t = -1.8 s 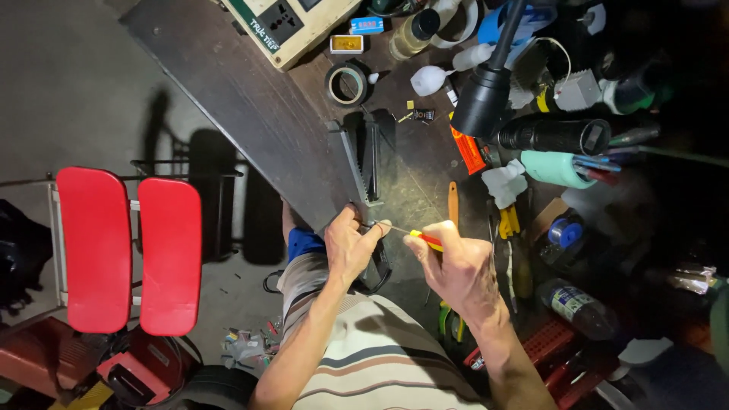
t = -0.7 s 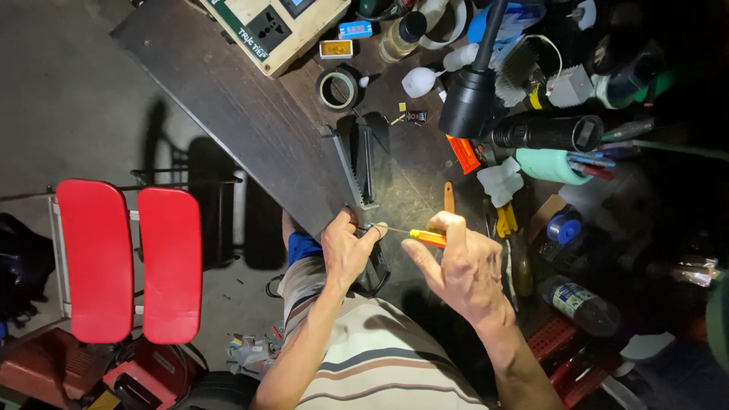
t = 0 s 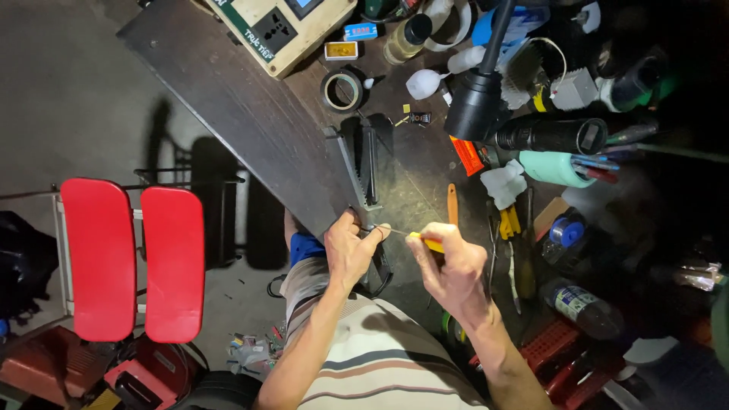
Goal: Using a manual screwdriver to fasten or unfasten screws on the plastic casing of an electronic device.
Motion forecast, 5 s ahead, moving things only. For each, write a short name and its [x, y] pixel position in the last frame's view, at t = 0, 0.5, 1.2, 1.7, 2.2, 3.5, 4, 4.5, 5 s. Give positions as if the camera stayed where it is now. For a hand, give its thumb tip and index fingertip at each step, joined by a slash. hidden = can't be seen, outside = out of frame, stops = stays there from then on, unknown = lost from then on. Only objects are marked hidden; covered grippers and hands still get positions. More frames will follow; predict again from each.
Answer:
yellow and red screwdriver: [417, 237] [417, 236] [418, 239] [422, 239] [420, 240] [494, 206] [433, 144] [426, 142] [421, 200]
left hand: [384, 231]/[371, 226] [385, 231]/[373, 226] [383, 230]/[370, 225] [384, 231]/[371, 225] [384, 231]/[371, 227] [383, 237]/[368, 225] [381, 238]/[365, 218] [369, 224]/[351, 203] [367, 216]/[364, 214]
right hand: [412, 240]/[422, 237] [411, 239]/[420, 236] [412, 245]/[422, 238] [419, 243]/[421, 240] [412, 242]/[427, 239] [472, 203]/[469, 195] [417, 130]/[422, 128] [423, 142]/[430, 135] [408, 196]/[409, 196]

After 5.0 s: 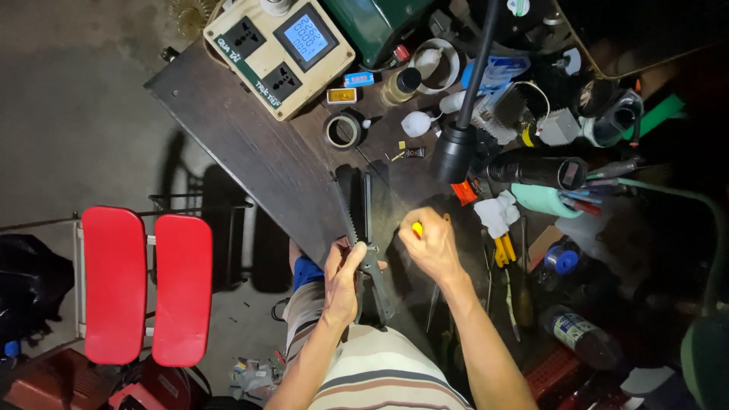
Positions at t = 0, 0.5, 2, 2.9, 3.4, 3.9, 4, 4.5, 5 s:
yellow and red screwdriver: [417, 229] [406, 247] [441, 274] [413, 272] [455, 265] [458, 236] [459, 231] [421, 269] [425, 268]
black hair straightener: [367, 248] [369, 243] [367, 246] [370, 247] [391, 242] [387, 233] [379, 234] [370, 251] [379, 248]
left hand: [364, 246]/[362, 243] [374, 250]/[364, 243] [387, 252]/[369, 244] [389, 248]/[367, 244] [409, 250]/[383, 241] [402, 246]/[381, 244] [394, 246]/[374, 245] [389, 259]/[361, 254] [396, 255]/[372, 249]
right hand: [404, 226]/[405, 225] [388, 244]/[385, 250] [446, 287]/[446, 270] [400, 281]/[408, 267] [437, 257]/[453, 253] unknown

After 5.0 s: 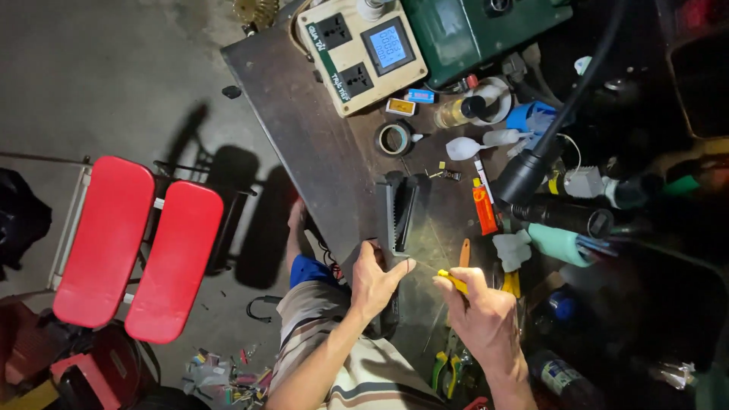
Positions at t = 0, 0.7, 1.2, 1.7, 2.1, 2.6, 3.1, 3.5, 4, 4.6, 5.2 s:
right hand: [439, 285]/[455, 280] [438, 277]/[450, 269] [439, 280]/[454, 272] [440, 280]/[456, 273] [438, 278]/[467, 289] [444, 274]/[460, 280] [440, 273]/[466, 284] [439, 281]/[450, 276] [440, 280]/[450, 276] [441, 281]/[454, 277] [450, 281]/[459, 279]

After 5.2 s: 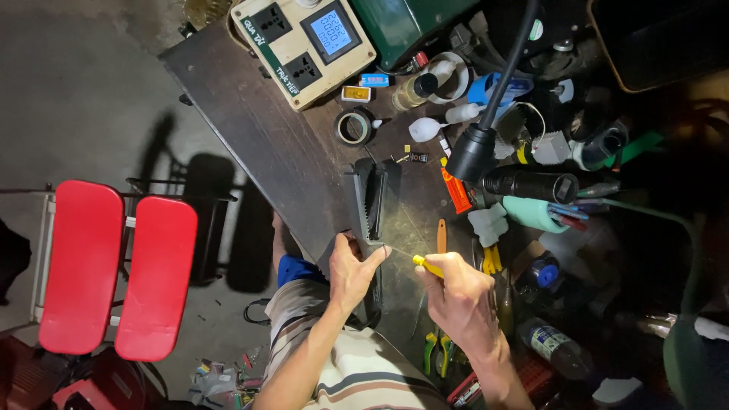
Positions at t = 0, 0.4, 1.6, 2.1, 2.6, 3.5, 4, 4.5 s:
right hand: [421, 267]/[431, 264] [418, 263]/[440, 268] [411, 263]/[441, 270] [412, 261]/[435, 273] [419, 266]/[432, 266] [417, 267]/[434, 260] [415, 264]/[438, 261] [419, 259]/[447, 279]

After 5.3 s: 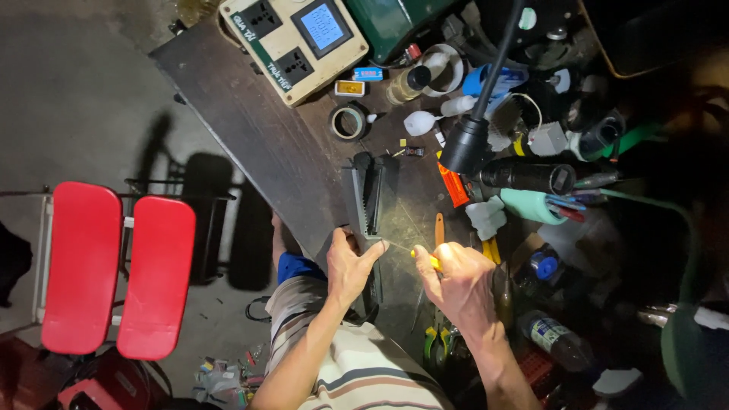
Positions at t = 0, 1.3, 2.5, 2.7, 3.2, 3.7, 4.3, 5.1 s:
yellow and red screwdriver: [421, 256] [418, 255] [403, 163] [413, 187] [401, 248] [403, 247] [393, 249] [455, 258]
left hand: [386, 244]/[359, 235] [385, 243]/[364, 234] [363, 238]/[353, 218] [369, 241]/[357, 219] [385, 248]/[365, 225] [386, 250]/[367, 228] [385, 250]/[366, 229] [377, 239]/[367, 227]
right hand: [414, 254]/[439, 270] [416, 259]/[424, 253] [411, 166]/[406, 162] [416, 189]/[414, 178] [387, 241]/[382, 239] [383, 242]/[385, 237] [384, 246]/[387, 240] [456, 266]/[462, 255]

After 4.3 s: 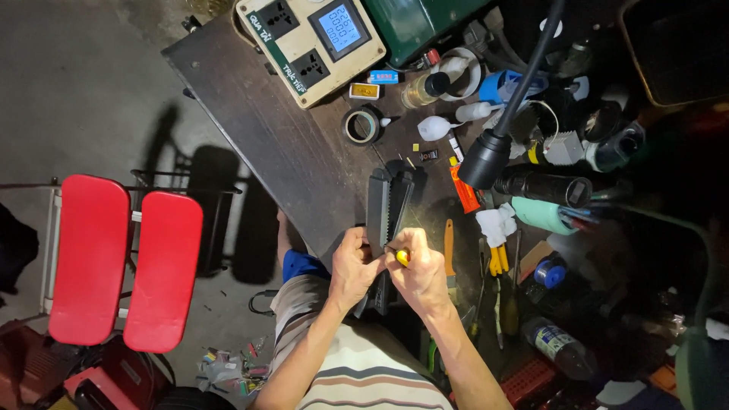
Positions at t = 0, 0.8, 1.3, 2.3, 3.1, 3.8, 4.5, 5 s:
yellow and red screwdriver: [402, 257] [468, 274] [433, 275] [448, 265] [442, 268] stops
right hand: [393, 254]/[396, 248] [468, 282]/[475, 271] [435, 285]/[447, 281] [455, 264]/[464, 262] [441, 272]/[454, 263] [441, 272]/[456, 258] [442, 268]/[453, 267] [439, 268]/[449, 264]

